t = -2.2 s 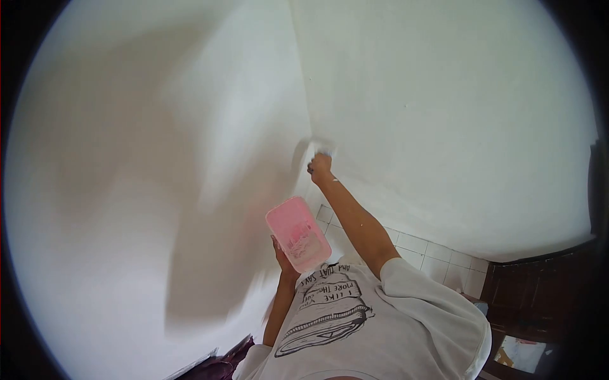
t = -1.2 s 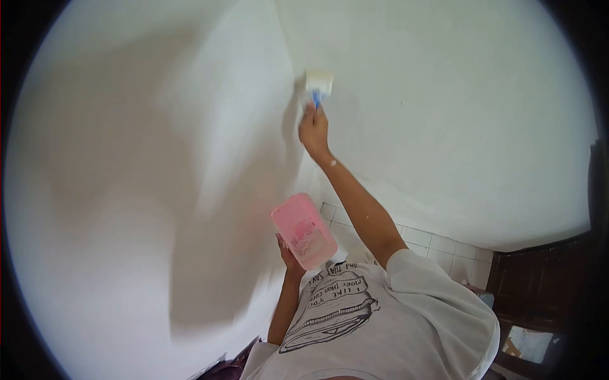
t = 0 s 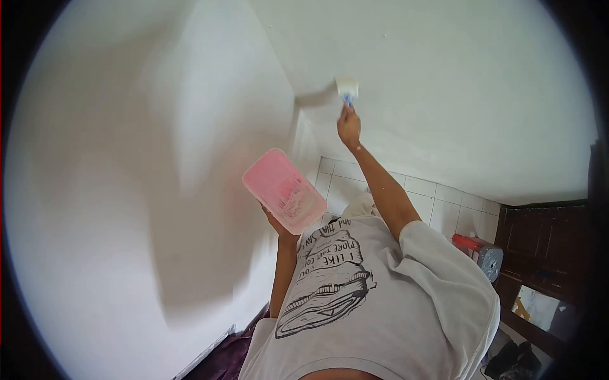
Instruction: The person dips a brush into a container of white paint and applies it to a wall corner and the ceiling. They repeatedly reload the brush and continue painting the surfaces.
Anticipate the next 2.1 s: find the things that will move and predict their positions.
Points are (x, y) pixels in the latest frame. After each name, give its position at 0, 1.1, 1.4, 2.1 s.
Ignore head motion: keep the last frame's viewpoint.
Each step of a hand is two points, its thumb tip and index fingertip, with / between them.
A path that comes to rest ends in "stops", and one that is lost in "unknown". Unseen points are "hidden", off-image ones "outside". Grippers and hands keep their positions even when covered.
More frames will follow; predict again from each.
paintbrush with blue handle: (347, 98) (311, 89) (296, 89) (275, 46)
left hand: (263, 198)/(274, 180) (267, 200)/(291, 184) (266, 204)/(288, 189) (262, 199)/(278, 182)
right hand: (345, 105)/(345, 104) (303, 100)/(302, 102) (292, 92)/(287, 97) (270, 52)/(263, 63)

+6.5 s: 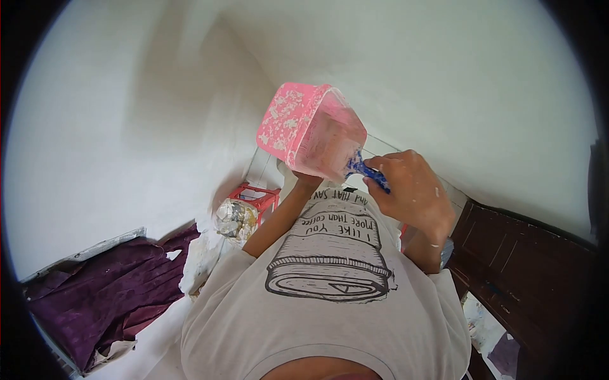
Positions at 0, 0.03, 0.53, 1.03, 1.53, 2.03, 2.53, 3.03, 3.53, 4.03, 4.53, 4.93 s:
paintbrush with blue handle: (356, 164) (356, 164) (344, 165) (347, 166) (341, 166) (323, 107) (231, 13) outside hidden outside outside hidden
pink plastic paint container: hidden hidden hidden (301, 130) (297, 124) (263, 115) (224, 87) (230, 98) (234, 100) (226, 96) stops
right hand: (375, 177)/(379, 172) (376, 178)/(381, 174) (365, 174)/(370, 172) (368, 179)/(372, 178) (355, 177)/(356, 165) (328, 123)/(329, 116) (220, 23)/(229, 21) outside unknown

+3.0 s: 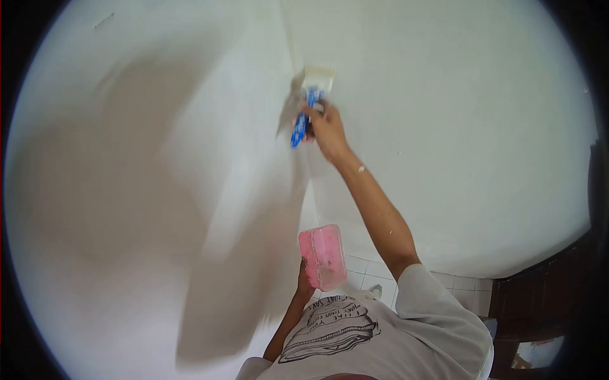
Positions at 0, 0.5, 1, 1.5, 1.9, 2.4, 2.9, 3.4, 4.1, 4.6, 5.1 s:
paintbrush with blue handle: (312, 98) (305, 13) (345, 67) (352, 155) (351, 57) (306, 12) (334, 92) (335, 153) (323, 133) (315, 101) outside
right hand: (303, 106)/(303, 109) (309, 15)/(299, 19) (350, 58)/(343, 60) (356, 143)/(346, 145) (349, 57)/(342, 58) (304, 6)/(300, 9) (336, 86)/(332, 88) (333, 141)/(331, 145) (331, 142)/(332, 133) (316, 114)/(324, 115) outside

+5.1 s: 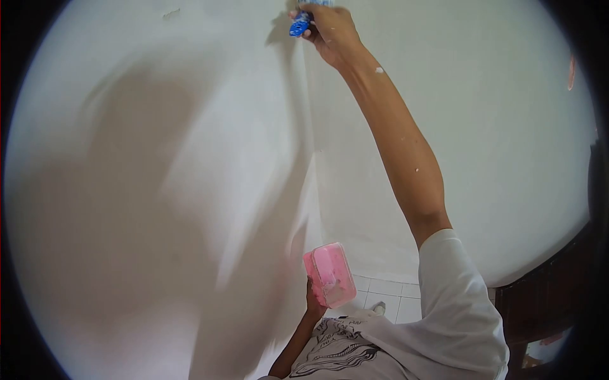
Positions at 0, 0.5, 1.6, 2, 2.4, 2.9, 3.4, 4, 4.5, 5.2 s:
paintbrush with blue handle: (304, 15) (361, 125) (363, 172) (369, 155) (369, 129) (366, 49) (374, 106) (350, 150) (344, 183) (340, 174)
right hand: (304, 7)/(300, 14) (369, 119)/(360, 118) (362, 174)/(357, 177) (376, 154)/(362, 164) (362, 130)/(355, 136) (364, 45)/(359, 46) (371, 100)/(362, 99) (348, 145)/(345, 146) (341, 181)/(335, 188) (335, 176)/(331, 185)

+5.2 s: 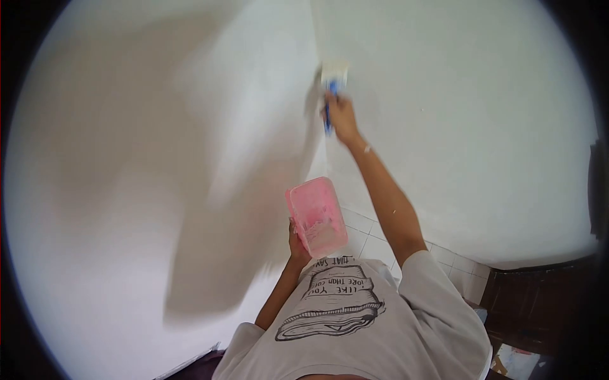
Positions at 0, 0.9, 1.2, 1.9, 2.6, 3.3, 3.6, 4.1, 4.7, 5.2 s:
paintbrush with blue handle: (333, 89) (344, 89) (350, 107) (363, 175) (369, 151) (350, 269) (371, 277) (371, 278) (370, 275) (367, 270)
pink plastic paint container: (317, 217) (317, 218) (316, 220) (316, 218) (314, 218) (308, 240) (332, 248) (335, 257) (335, 249) (325, 247)
left hand: (290, 218)/(310, 209) (291, 218)/(312, 205) (289, 217)/(311, 205) (291, 217)/(311, 209) (291, 221)/(305, 207) (296, 253)/(306, 233) (311, 260)/(325, 240) (316, 269)/(328, 246) (315, 270)/(325, 246) (303, 267)/(312, 239)
right hand: (327, 91)/(323, 103) (346, 77)/(339, 83) (346, 109)/(340, 124) (366, 160)/(361, 169) (368, 143)/(363, 151) (357, 281)/(359, 273) (382, 284)/(382, 277) (381, 285)/(379, 277) (381, 280)/(378, 272) (382, 275)/(379, 269)

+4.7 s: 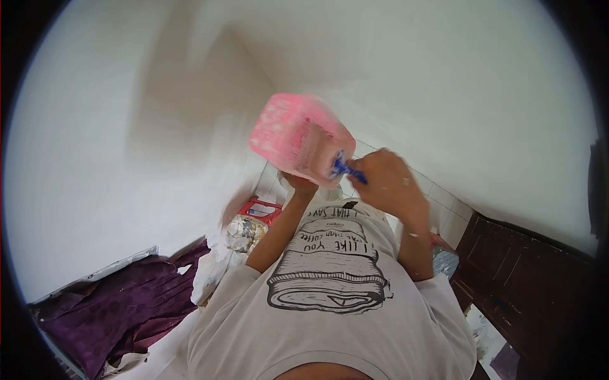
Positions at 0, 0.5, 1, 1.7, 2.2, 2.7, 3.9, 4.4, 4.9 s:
paintbrush with blue handle: (340, 166) (334, 155) (310, 119) outside hidden hidden hidden outside hidden
pink plastic paint container: (303, 139) (284, 128) (252, 114) (238, 127) (239, 126) (234, 127) (236, 126) (244, 126) (235, 126)
left hand: (275, 163)/(291, 135) (252, 150)/(269, 118) (237, 139)/(239, 117) (213, 133)/(232, 117) (213, 131)/(236, 116) (205, 135)/(229, 116) (207, 131)/(231, 116) (215, 129)/(238, 117) (206, 132)/(231, 116)
right hand: (354, 176)/(351, 164) (356, 165)/(352, 157) (321, 134)/(323, 129) outside unknown

